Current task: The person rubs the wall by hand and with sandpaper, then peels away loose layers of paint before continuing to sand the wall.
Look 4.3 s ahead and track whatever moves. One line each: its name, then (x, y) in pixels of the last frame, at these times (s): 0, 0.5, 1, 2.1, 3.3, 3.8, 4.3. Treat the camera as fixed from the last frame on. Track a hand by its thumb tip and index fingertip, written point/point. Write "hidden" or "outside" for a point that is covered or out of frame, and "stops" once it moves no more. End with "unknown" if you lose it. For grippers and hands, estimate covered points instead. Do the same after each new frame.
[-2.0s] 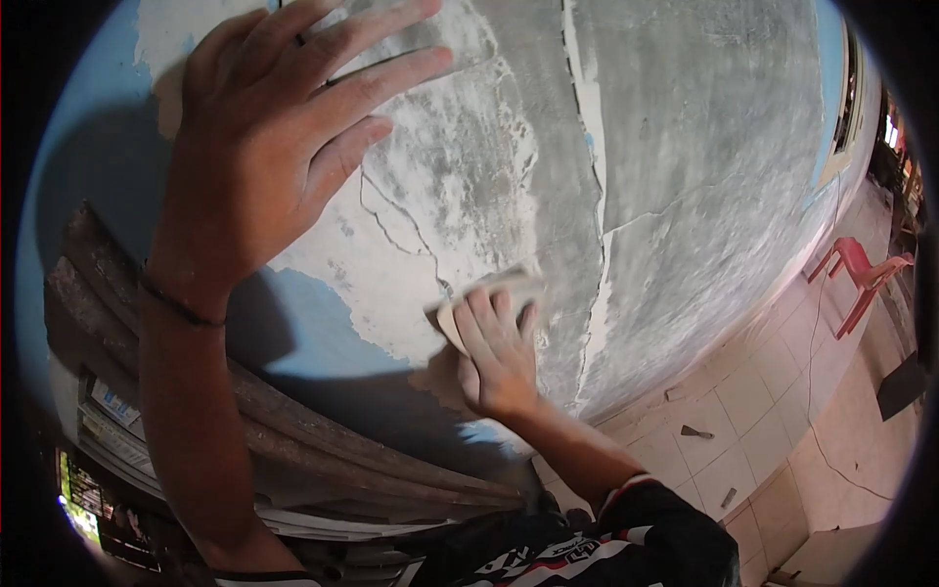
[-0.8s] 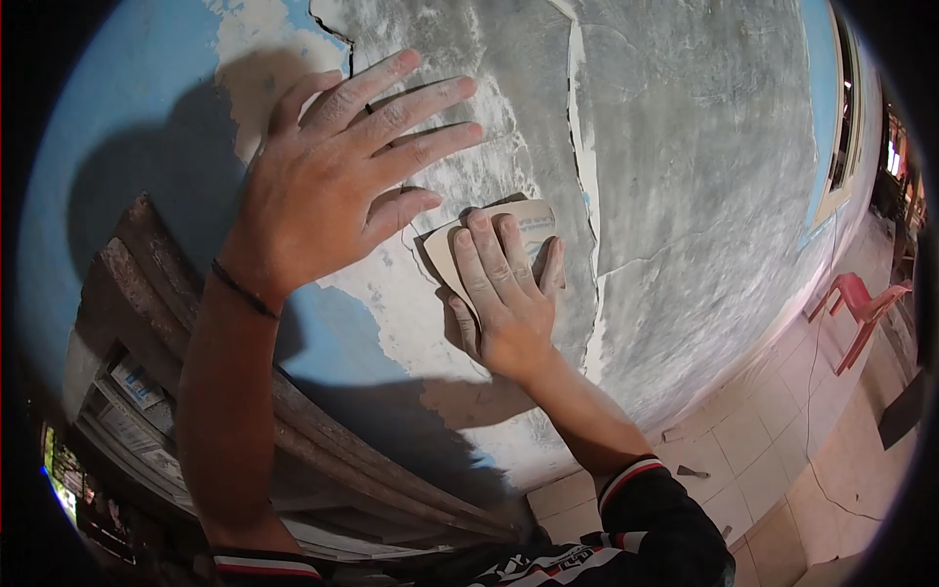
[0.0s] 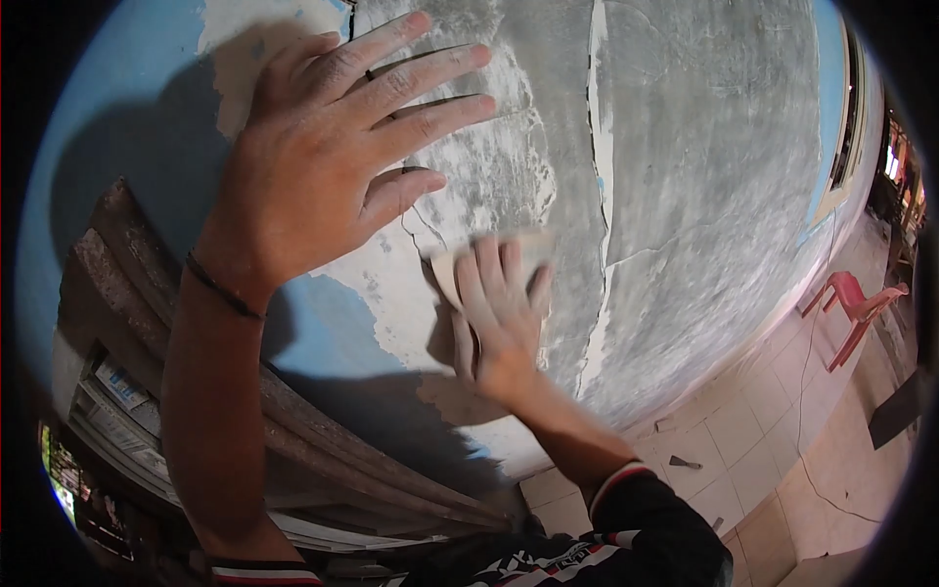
beige sandpaper sheet: (491, 274) (480, 255) (491, 253) (519, 359) (485, 288) (490, 289) (502, 326)
right hand: (454, 317)/(467, 260) (446, 314)/(453, 258) (451, 301)/(464, 243) (491, 381)/(499, 348) (434, 327)/(448, 267) (436, 328)/(450, 271) (463, 354)/(475, 300)

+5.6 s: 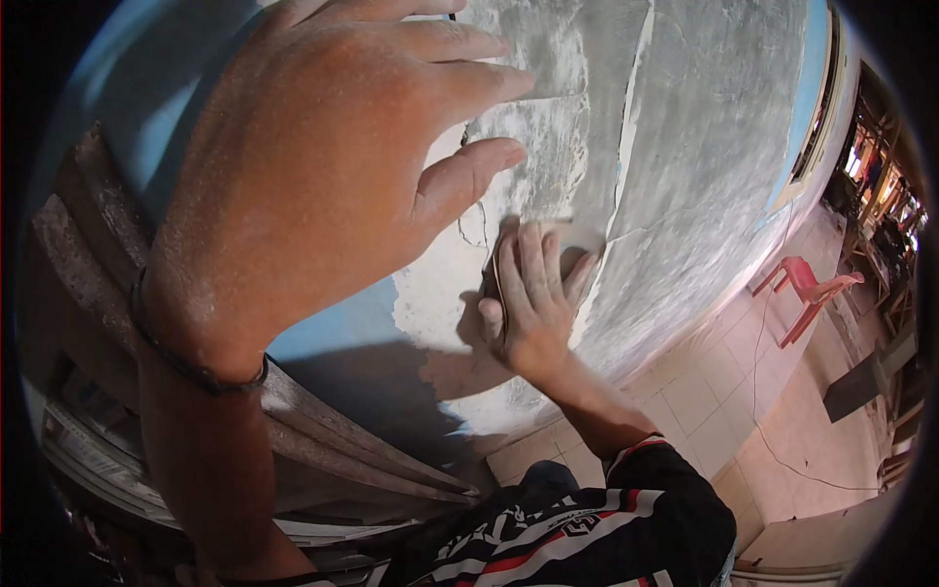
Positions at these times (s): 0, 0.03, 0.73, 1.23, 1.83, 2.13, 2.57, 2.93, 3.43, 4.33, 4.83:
beige sandpaper sheet: (543, 267) (539, 277) (551, 237) (545, 224) (532, 283) (554, 191) (544, 243) (538, 266) (534, 266) (521, 323) (544, 297)
left hand: (477, 156)/(516, 85) (479, 157)/(519, 87) (501, 151)/(538, 84) (453, 150)/(492, 84) (458, 151)/(497, 83) (461, 155)/(504, 86) (447, 154)/(485, 93) (445, 143)/(485, 84) (600, 9)/(538, 8) (510, 85)/(421, 95) (548, 186)/(535, 168)
right hand: (482, 301)/(496, 250) (482, 307)/(498, 256) (491, 263)/(499, 213) (484, 261)/(489, 209) (485, 316)/(492, 270) (484, 231)/(500, 170) (479, 282)/(494, 233) (484, 296)/(498, 244) (482, 301)/(490, 251) (485, 351)/(487, 314) (499, 325)/(510, 281)

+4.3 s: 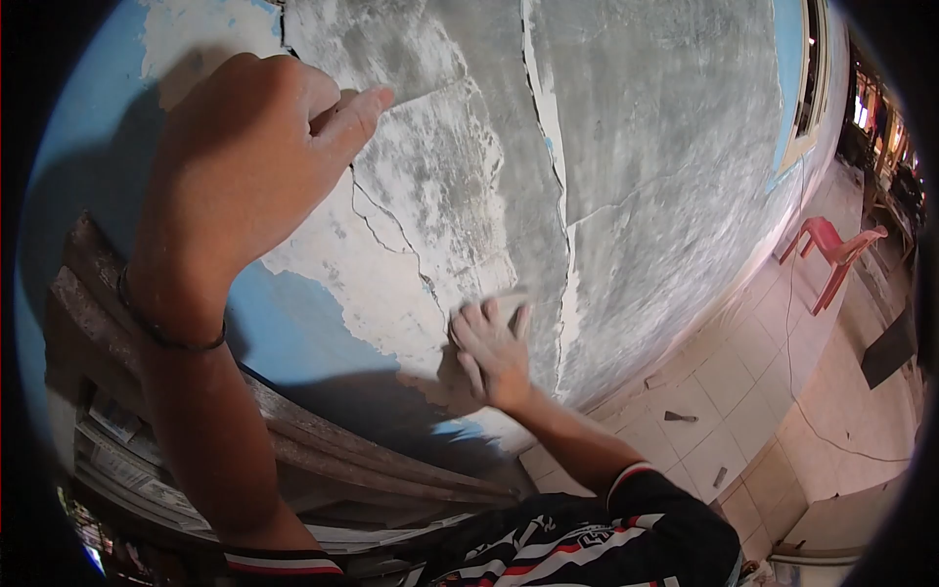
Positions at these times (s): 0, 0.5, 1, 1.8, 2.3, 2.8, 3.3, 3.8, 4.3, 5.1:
beige sandpaper sheet: (491, 321) (506, 292) (516, 269) (512, 302) (519, 259) (514, 255) (514, 260) (512, 290) (511, 308) (517, 280)
left hand: (362, 101)/(286, 139) (430, 183)/(414, 169) (455, 210)/(438, 193) (445, 195)/(436, 179) (440, 197)/(427, 180) (446, 202)/(433, 185) (453, 211)/(439, 185) (446, 207)/(434, 183) (444, 207)/(427, 188) (457, 203)/(432, 188)
right hand: (460, 352)/(454, 316) (463, 325)/(465, 280) (461, 303)/(469, 257) (464, 328)/(471, 289) (460, 284)/(468, 237) (456, 283)/(465, 239) (450, 297)/(459, 250) (459, 323)/(468, 284) (467, 333)/(467, 298) (466, 315)/(468, 272)

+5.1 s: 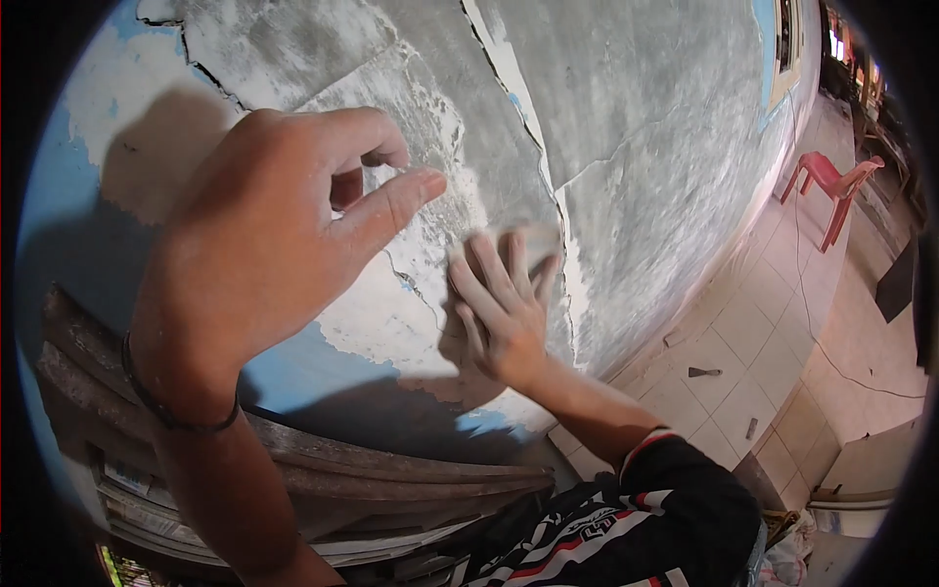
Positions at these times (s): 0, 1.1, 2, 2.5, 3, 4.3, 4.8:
beige sandpaper sheet: (508, 260) (505, 261) (509, 260) (511, 243) (505, 234) (508, 286) (506, 285)
left hand: (407, 185)/(378, 174) (398, 195)/(370, 182) (403, 195)/(368, 181) (391, 193)/(364, 181) (388, 188)/(364, 182) (407, 193)/(384, 168) (403, 205)/(377, 175)
right hand: (458, 307)/(451, 260) (455, 301)/(449, 257) (462, 301)/(461, 251) (451, 291)/(453, 235) (445, 283)/(444, 227) (470, 312)/(582, 242) (494, 291)/(550, 263)

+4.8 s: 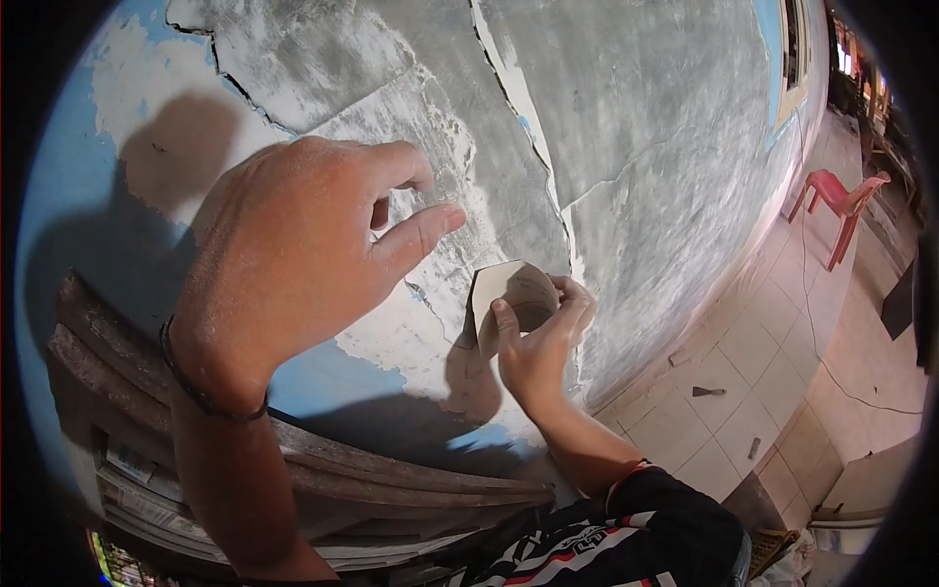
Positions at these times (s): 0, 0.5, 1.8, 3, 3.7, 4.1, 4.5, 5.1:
beige sandpaper sheet: (512, 299) (482, 247) (488, 254) (509, 277) (511, 286) (498, 267) (486, 243) (495, 330)
left hand: (418, 219)/(394, 191) (411, 226)/(388, 197) (421, 215)/(394, 188) (417, 223)/(393, 192) (428, 218)/(402, 192) (436, 219)/(412, 184) (435, 217)/(411, 182) (430, 221)/(401, 190)
right hand: (500, 305)/(555, 279) (441, 257)/(535, 202) (449, 273)/(528, 214) (464, 286)/(548, 243) (472, 297)/(548, 257) (455, 285)/(539, 240) (437, 259)/(529, 208) (453, 336)/(526, 295)

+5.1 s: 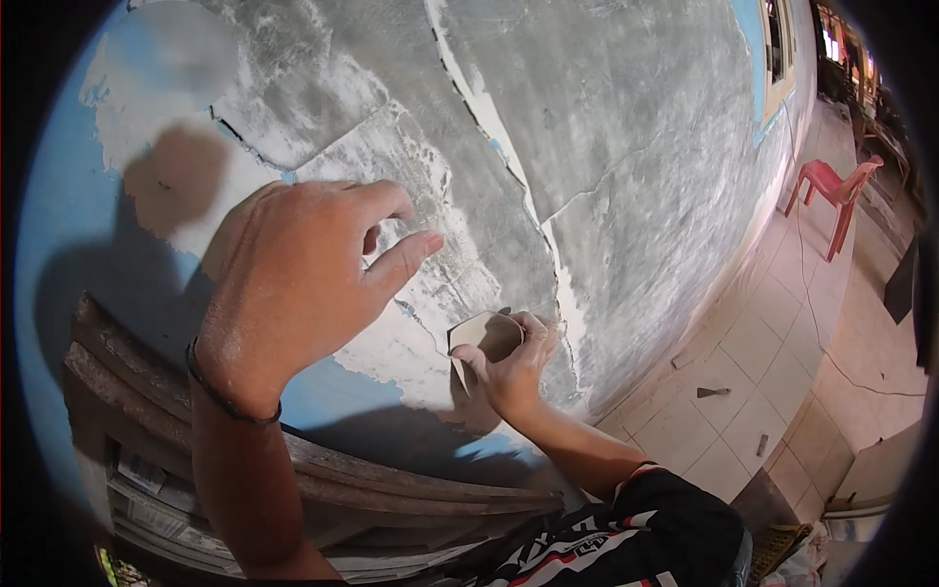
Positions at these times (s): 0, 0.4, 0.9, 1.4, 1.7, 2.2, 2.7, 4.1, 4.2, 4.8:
beige sandpaper sheet: (484, 342) (474, 338) (480, 334) (464, 308) (493, 346) (649, 435) (708, 484) (722, 527) (721, 527) (708, 547)
left hand: (409, 245)/(382, 218) (411, 242)/(387, 219) (405, 244)/(381, 220) (405, 234)/(374, 212) (390, 230)/(363, 213) (388, 219)/(364, 212) (400, 206)/(376, 205) (389, 203)/(365, 202) (387, 206)/(363, 205) (381, 209)/(361, 214)
right hand: (445, 349)/(512, 307) (437, 350)/(506, 308) (444, 344)/(513, 307) (423, 318)/(500, 274) (463, 358)/(524, 318) (652, 413)/(656, 419) (710, 477)/(711, 473) (738, 512)/(729, 517) (736, 512)/(728, 516) (723, 536)/(722, 536)

